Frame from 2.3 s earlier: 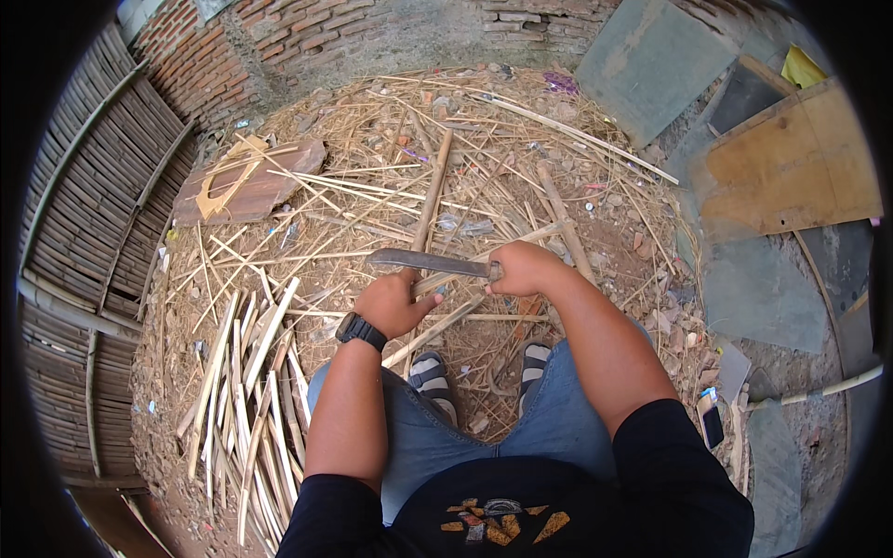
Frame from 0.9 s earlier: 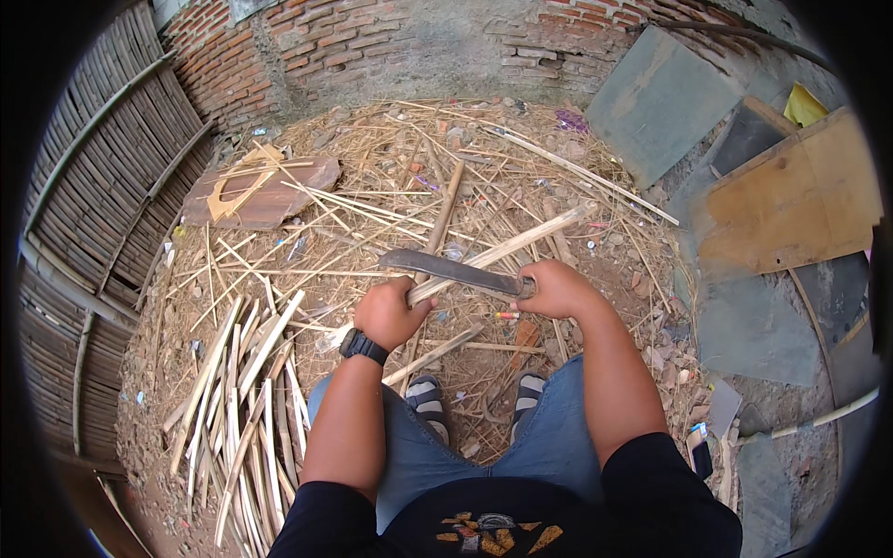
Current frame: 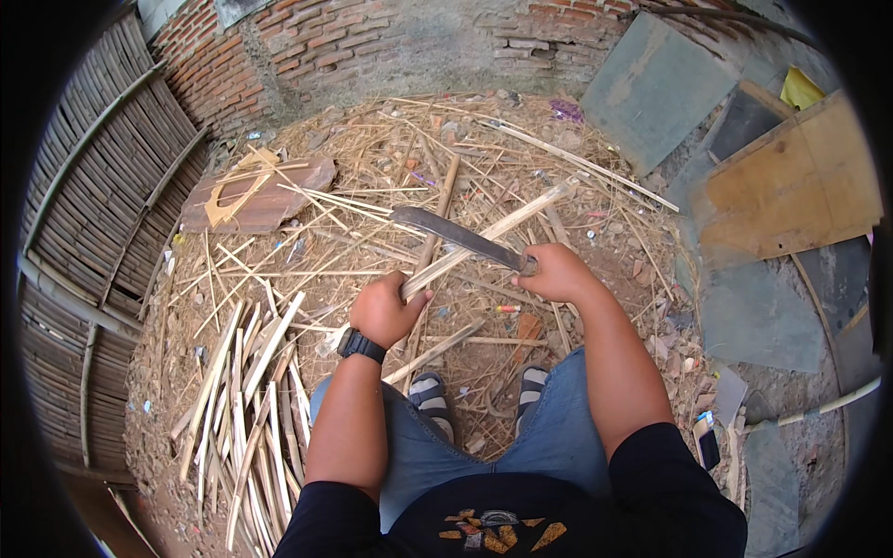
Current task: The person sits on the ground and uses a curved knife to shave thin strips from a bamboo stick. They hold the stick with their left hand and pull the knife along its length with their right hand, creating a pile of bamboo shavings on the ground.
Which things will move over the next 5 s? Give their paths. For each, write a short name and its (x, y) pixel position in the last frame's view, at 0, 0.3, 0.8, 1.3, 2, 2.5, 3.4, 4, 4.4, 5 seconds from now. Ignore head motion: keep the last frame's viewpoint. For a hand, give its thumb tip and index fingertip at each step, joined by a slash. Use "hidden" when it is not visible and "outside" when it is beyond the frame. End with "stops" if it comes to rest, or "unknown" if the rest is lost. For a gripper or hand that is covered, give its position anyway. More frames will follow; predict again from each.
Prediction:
curved machete knife: (472, 243) (464, 249) (450, 282) (448, 292) (456, 269) (460, 256) (461, 251) (456, 253) (451, 262) (445, 272)
flat pale bamboo strip: (467, 251) (463, 258) (468, 286) (459, 303) (469, 265) (462, 261) (454, 249) (453, 251) (455, 254) (462, 267)
left hand: (429, 295)/(404, 293) (430, 297)/(404, 296) (446, 318)/(418, 309) (446, 327)/(422, 309) (439, 303)/(412, 299) (431, 295)/(407, 295) (425, 287)/(403, 284) (428, 289)/(404, 286) (429, 289)/(404, 290) (436, 299)/(410, 298)
right hand: (516, 284)/(525, 265) (513, 291)/(519, 272) (498, 311)/(502, 291) (496, 316)/(498, 297) (509, 299)/(515, 281) (512, 292)/(515, 271) (514, 288)/(516, 269) (506, 290)/(509, 272) (505, 293)/(506, 280) (503, 303)/(502, 286)

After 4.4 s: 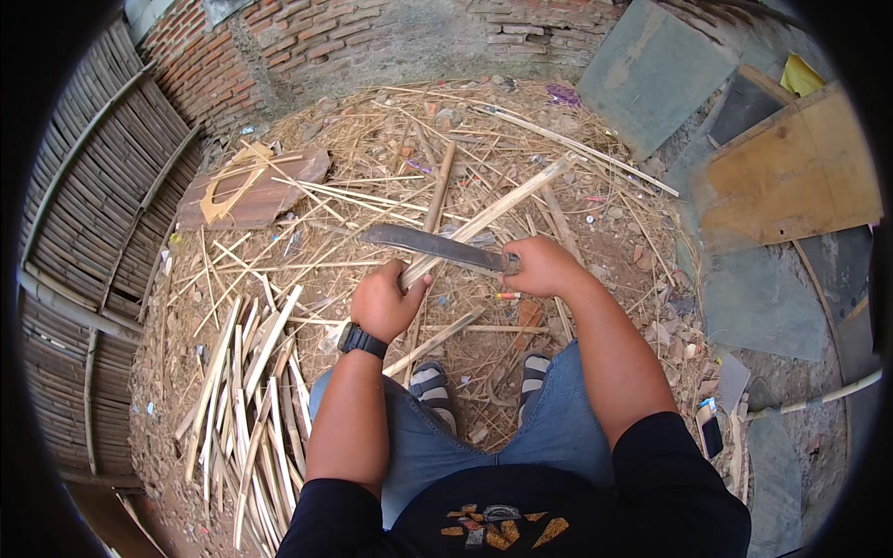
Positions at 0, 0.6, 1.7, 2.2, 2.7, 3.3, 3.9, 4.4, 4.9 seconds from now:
curved machete knife: (449, 250) (444, 260) (438, 274) (436, 279) (437, 281) (435, 275) (446, 250) (482, 195) (507, 166)
flat pale bamboo strip: (453, 241) (461, 255) (466, 276) (461, 287) (462, 289) (454, 287) (446, 236) (437, 228) (431, 217)
left hand: (428, 279)/(402, 280) (434, 288)/(408, 287) (441, 303)/(416, 293) (442, 308)/(417, 295) (443, 309)/(417, 298) (440, 304)/(416, 294) (415, 276)/(391, 280) (409, 270)/(387, 275) (405, 266)/(383, 278)
right hand: (505, 281)/(506, 267) (504, 291)/(502, 273) (493, 302)/(490, 282) (490, 308)/(491, 288) (490, 310)/(491, 290) (489, 305)/(491, 283) (509, 274)/(511, 257) (518, 256)/(522, 238) (521, 237)/(538, 220)

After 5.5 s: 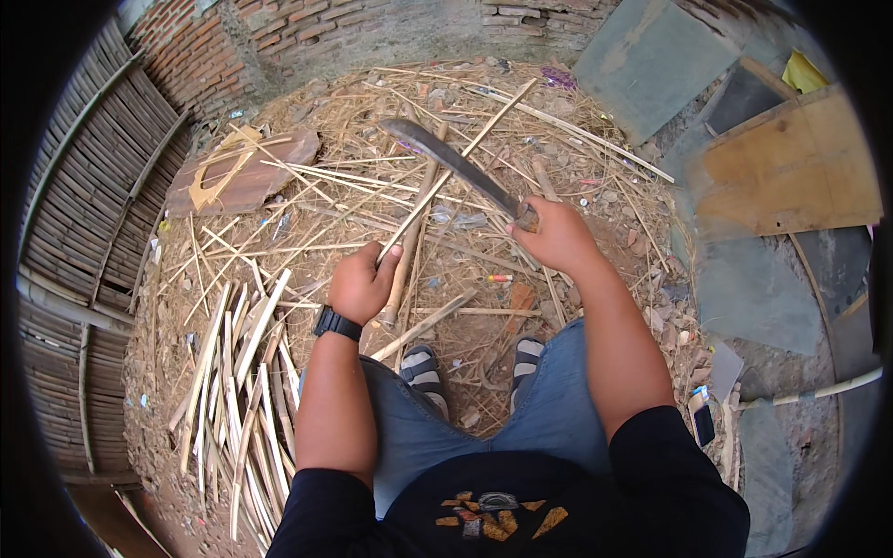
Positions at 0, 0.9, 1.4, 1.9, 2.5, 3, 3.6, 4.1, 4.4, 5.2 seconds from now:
curved machete knife: (469, 172) (517, 148) (488, 167) (599, 146) (588, 206) (599, 226) (605, 208) (645, 163) (599, 259) (596, 286)
flat pale bamboo strip: (423, 205) (427, 208) (426, 200) (468, 202) (513, 224) (474, 230) (284, 360) (250, 407) stops
left hand: (400, 249)/(377, 270) (400, 251)/(375, 258) (387, 232)/(373, 246) (508, 195)/(487, 193) (551, 221)/(546, 217) (481, 231)/(471, 231) (282, 372)/(276, 377) (328, 424)/(300, 407) (319, 441)/(295, 428) (322, 478)/(317, 479)
right hand: (509, 232)/(521, 212) (535, 220)/(542, 205) (536, 228)/(544, 208) (589, 221)/(596, 208) (616, 268)/(623, 252) (620, 274)/(627, 261) (625, 263)/(640, 256) (643, 230)/(658, 220) (600, 309)/(610, 301) (602, 326)/(611, 317)

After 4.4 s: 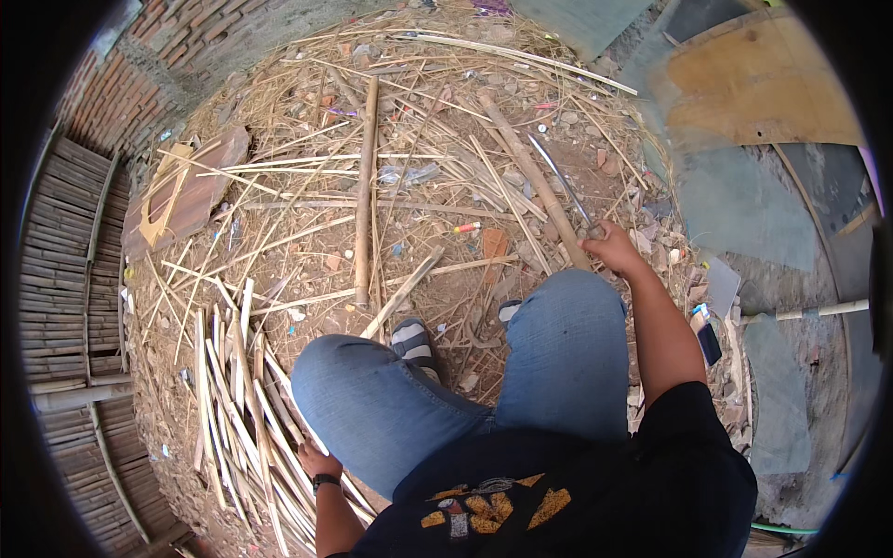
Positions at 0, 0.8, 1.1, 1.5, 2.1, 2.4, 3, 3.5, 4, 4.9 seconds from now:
curved machete knife: (567, 188) (570, 215) (539, 228) (519, 257) (553, 198) (581, 147) (538, 91) (459, 107) (444, 123) (471, 62)
long split bamboo slat: hidden hidden hidden hidden hidden hidden hidden (312, 458) (250, 476) (91, 416)
left hand: (331, 442)/(306, 436) (345, 478)/(341, 479) (345, 477)/(344, 478) (347, 497)/(349, 495) (327, 451)/(329, 453) (342, 449)/(322, 456) (327, 470)/(319, 479) (334, 463)/(326, 472) (270, 508)/(263, 516) unknown
right hand: (579, 243)/(587, 231) (585, 256)/(592, 245) (561, 267)/(568, 255) (545, 290)/(553, 282) (568, 249)/(571, 239) (603, 209)/(604, 200) (551, 178)/(556, 168) (495, 202)/(494, 183) (496, 209)/(495, 190) (458, 213)/(468, 196)

